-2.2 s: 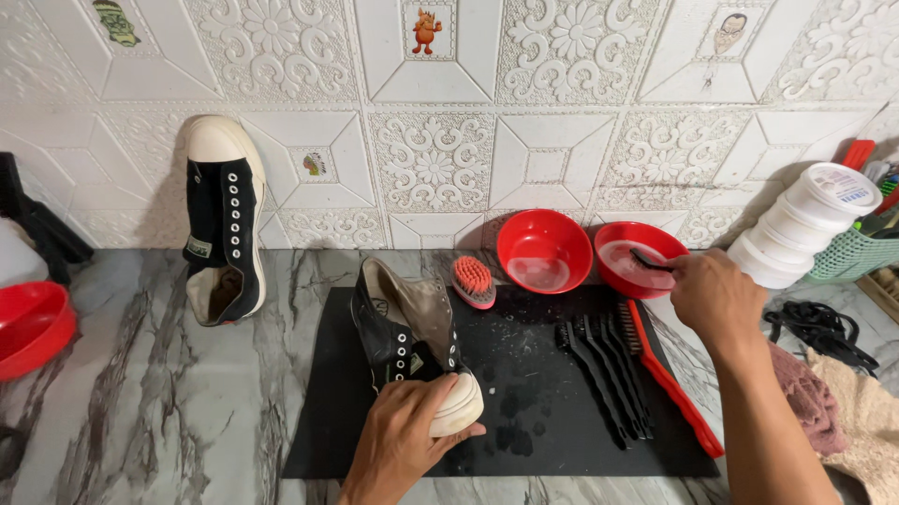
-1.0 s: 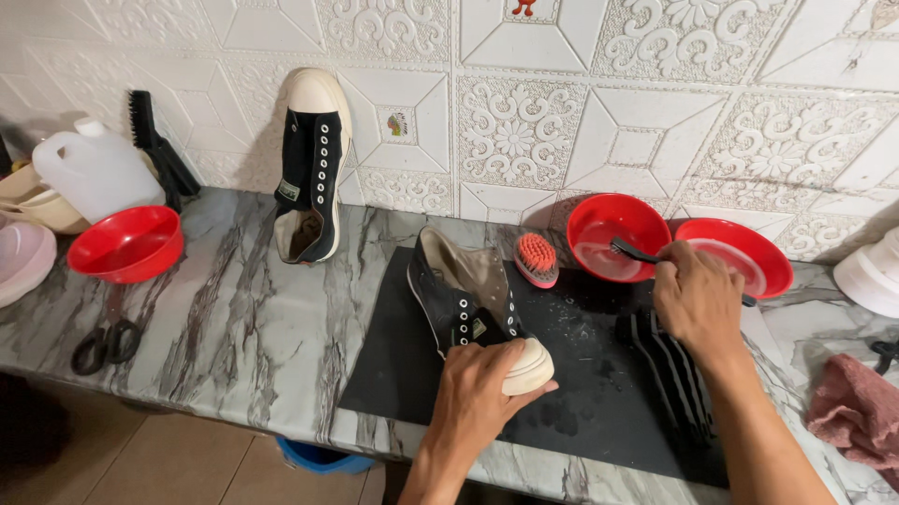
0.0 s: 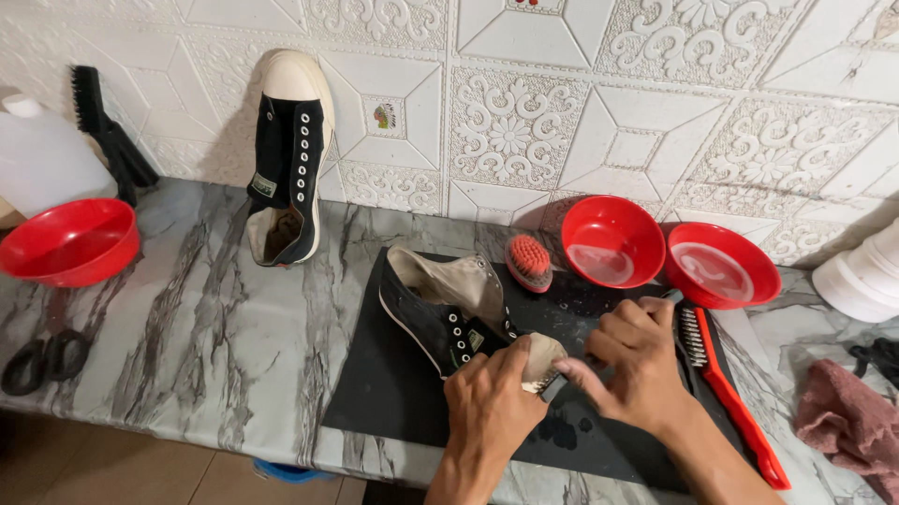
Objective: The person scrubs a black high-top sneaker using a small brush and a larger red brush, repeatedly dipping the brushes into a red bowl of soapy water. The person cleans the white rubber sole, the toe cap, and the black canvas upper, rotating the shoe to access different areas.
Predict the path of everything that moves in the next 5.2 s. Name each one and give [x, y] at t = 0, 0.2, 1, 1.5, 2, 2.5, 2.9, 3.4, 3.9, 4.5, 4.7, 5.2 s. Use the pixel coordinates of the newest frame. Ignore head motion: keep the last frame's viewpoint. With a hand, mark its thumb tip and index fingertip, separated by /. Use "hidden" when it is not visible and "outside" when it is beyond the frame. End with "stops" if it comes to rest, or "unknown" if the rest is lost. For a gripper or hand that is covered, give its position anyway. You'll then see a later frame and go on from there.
black high-top sneaker: [464, 325] [464, 324] [471, 329] [461, 345] stops
small black brush: [601, 348] [618, 336] [625, 318] [652, 317] [616, 335] [623, 327] [628, 321] [634, 321] [644, 316] [634, 311] [627, 322] [634, 310]
left hand: [531, 371]/[527, 340] [557, 386]/[529, 343] [541, 400]/[554, 350] [550, 375]/[526, 337] [532, 388]/[527, 337] [547, 380]/[529, 335] [557, 370]/[532, 334] stops
right hand: [557, 360]/[598, 365] [570, 345]/[618, 355] [580, 322]/[621, 331] [627, 302]/[661, 341] [590, 319]/[609, 356] [599, 312]/[618, 352] [602, 304]/[617, 341] [606, 305]/[618, 342] [618, 298]/[632, 336] [618, 303]/[632, 337] [607, 313]/[632, 349] [619, 300]/[636, 337]

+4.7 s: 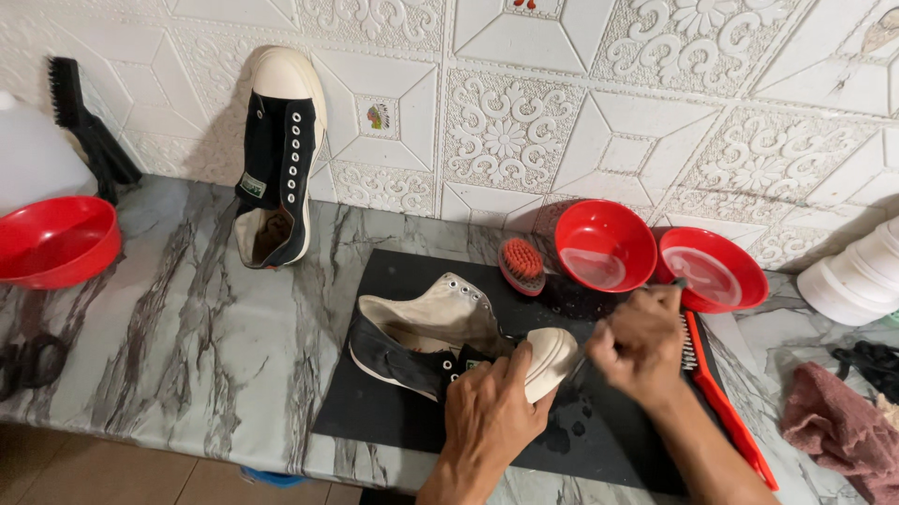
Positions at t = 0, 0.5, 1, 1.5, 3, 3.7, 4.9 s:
small black brush: [621, 330] [627, 317] [624, 324] [617, 332] [630, 339] [654, 325] [630, 334]
right hand: [601, 320]/[626, 356] [613, 307]/[629, 344] [609, 316]/[625, 349] [599, 319]/[616, 351] [600, 318]/[619, 356] [630, 303]/[642, 345] [601, 319]/[626, 352]

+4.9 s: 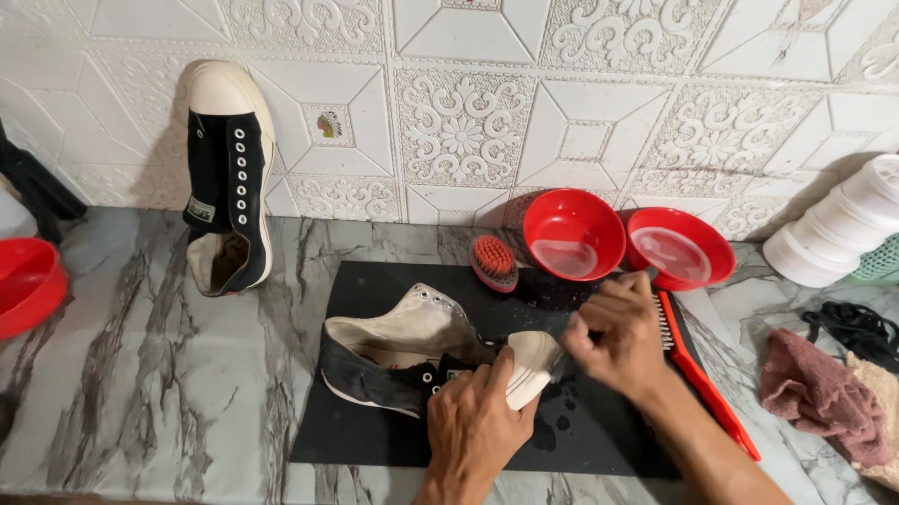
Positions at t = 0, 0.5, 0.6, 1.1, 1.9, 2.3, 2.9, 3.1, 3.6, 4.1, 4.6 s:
black high-top sneaker: [431, 365] [433, 364] [431, 365] [432, 364] [424, 371] [421, 367] [422, 367] [430, 368] [432, 371] [426, 365] [490, 382]
small black brush: [601, 325] [604, 313] [604, 323] [640, 306] [604, 381] stops
dusty pink cloth: [822, 393] [822, 393] [822, 393] [822, 393] [822, 393] [819, 374] [575, 417] [514, 387] [818, 256] [825, 387] [825, 387]
left hand: [530, 391]/[508, 350] [531, 385]/[508, 350] [531, 385]/[508, 349] [531, 392]/[510, 351] [526, 395]/[507, 361] [525, 391]/[507, 360] [526, 404]/[502, 351] [497, 388]/[493, 393] [529, 398]/[513, 363] [515, 395]/[509, 358] [459, 463]/[477, 413]
right hand: [572, 312]/[600, 342] [582, 302]/[600, 334] [583, 308]/[606, 342] [623, 285]/[637, 327] [676, 359]/[684, 333] [822, 378]/[828, 363] [588, 409]/[616, 391] [536, 336]/[537, 317] [878, 230]/[858, 193] [827, 355]/[881, 319] [499, 380]/[494, 343]

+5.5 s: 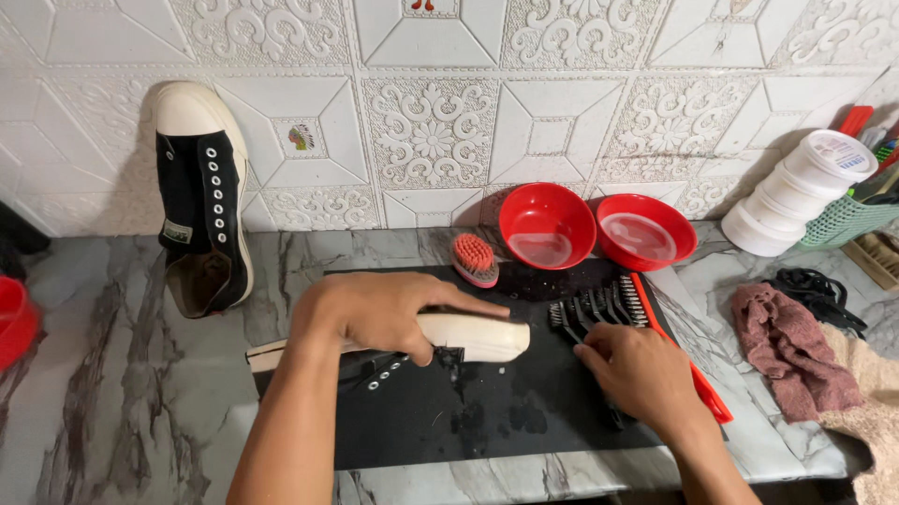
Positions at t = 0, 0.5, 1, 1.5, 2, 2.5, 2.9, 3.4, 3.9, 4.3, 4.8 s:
black high-top sneaker: [393, 358] [398, 337] [394, 343] [405, 345] [409, 339] stops
small black brush: [587, 358] [629, 291] [587, 255] [606, 249] [546, 347] [544, 344] [539, 368] [534, 351] [547, 326] [543, 357] [542, 339]
left hand: [419, 356]/[506, 313] [466, 392]/[513, 327] [489, 419]/[498, 345] [511, 430]/[509, 365] [503, 421]/[511, 354] [499, 431]/[507, 357] [495, 430]/[504, 341] [494, 428]/[497, 348] [497, 431]/[502, 350] stops
right hand: [581, 348]/[590, 356] [625, 304]/[641, 311] [599, 257]/[582, 248] [610, 253]/[603, 252] [531, 320]/[563, 346] [525, 324]/[560, 344] [523, 328]/[557, 347] [518, 329]/[551, 350] [529, 318]/[561, 340] [530, 325]/[561, 346] [522, 328]/[555, 348]

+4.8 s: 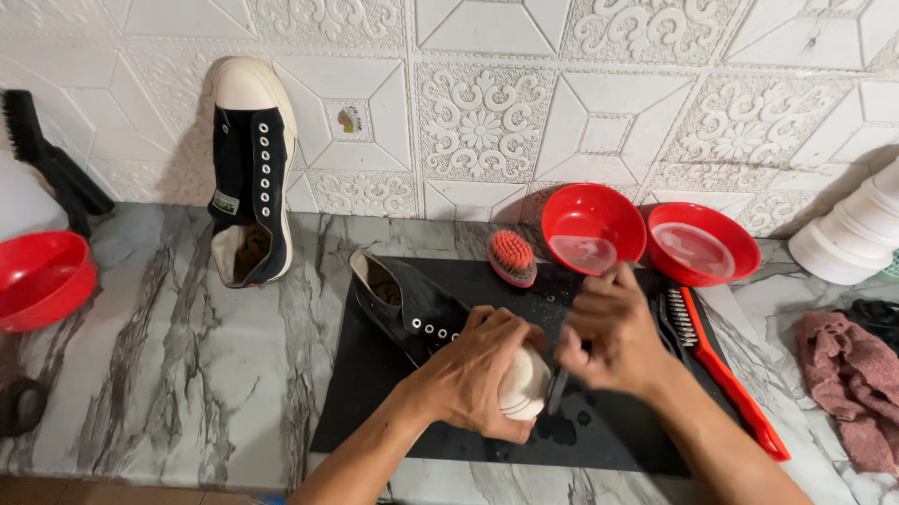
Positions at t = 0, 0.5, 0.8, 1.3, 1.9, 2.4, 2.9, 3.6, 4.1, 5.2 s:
small black brush: [579, 344] [587, 321] [584, 341] [576, 354] [582, 331] [585, 330] [581, 334] [577, 348] [568, 369] [633, 389]
dusty pink cloth: [850, 382] [850, 382] [850, 382] [850, 382] [850, 382] [850, 382] [850, 382] [850, 382] [850, 382] [841, 361]
left hand: [525, 439]/[535, 350] [531, 434]/[538, 348] [532, 438]/[542, 353] [529, 435]/[537, 350] [529, 441]/[538, 353] [524, 440]/[540, 354] [523, 436]/[538, 352] [523, 441]/[538, 353] [522, 441]/[537, 350] [550, 410]/[536, 330]
right hand: [558, 329]/[593, 354] [565, 316]/[598, 341] [565, 318]/[599, 344] [566, 318]/[599, 347] [564, 323]/[598, 345] [567, 316]/[600, 341] [567, 313]/[597, 340] [562, 316]/[593, 341] [560, 320]/[589, 345] [830, 362]/outside

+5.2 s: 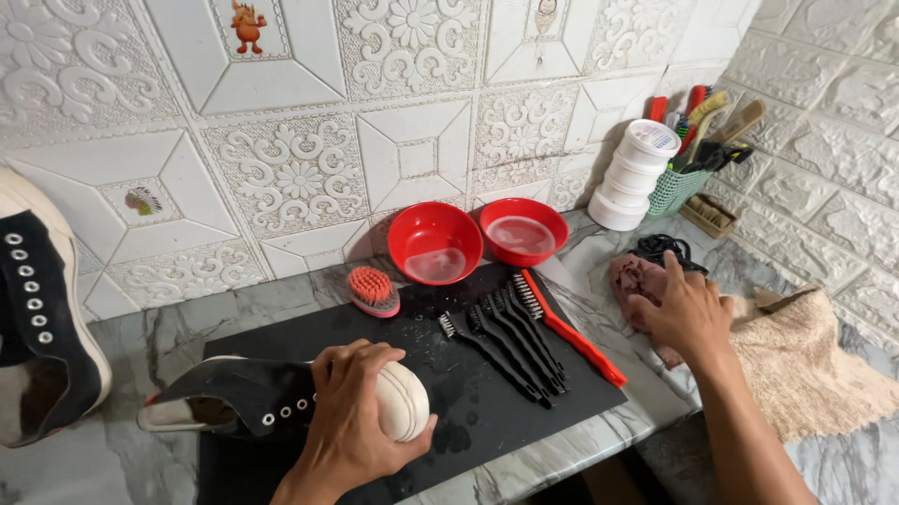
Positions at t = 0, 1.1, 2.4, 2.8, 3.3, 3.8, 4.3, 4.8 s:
black high-top sneaker: [288, 400] [290, 421] [278, 382] [302, 375] [281, 364] [382, 380] [344, 372] [366, 380]
dusty pink cloth: [641, 292] [415, 385] [397, 281] [380, 331] [382, 356] [444, 299] [381, 337] [368, 245]
left hand: [437, 425]/[399, 356] [438, 382]/[385, 359] [314, 273]/[355, 237] [291, 238]/[328, 246] [205, 244]/[265, 200] [374, 389]/[385, 307] [311, 423]/[332, 294] [381, 460]/[324, 286]
right hand: [634, 296]/[667, 252] [395, 304]/[412, 302] [396, 269]/[399, 244] [375, 340]/[392, 326] [385, 320]/[401, 290] [436, 279]/[443, 259] [398, 336]/[379, 306] [363, 307]/[348, 279]

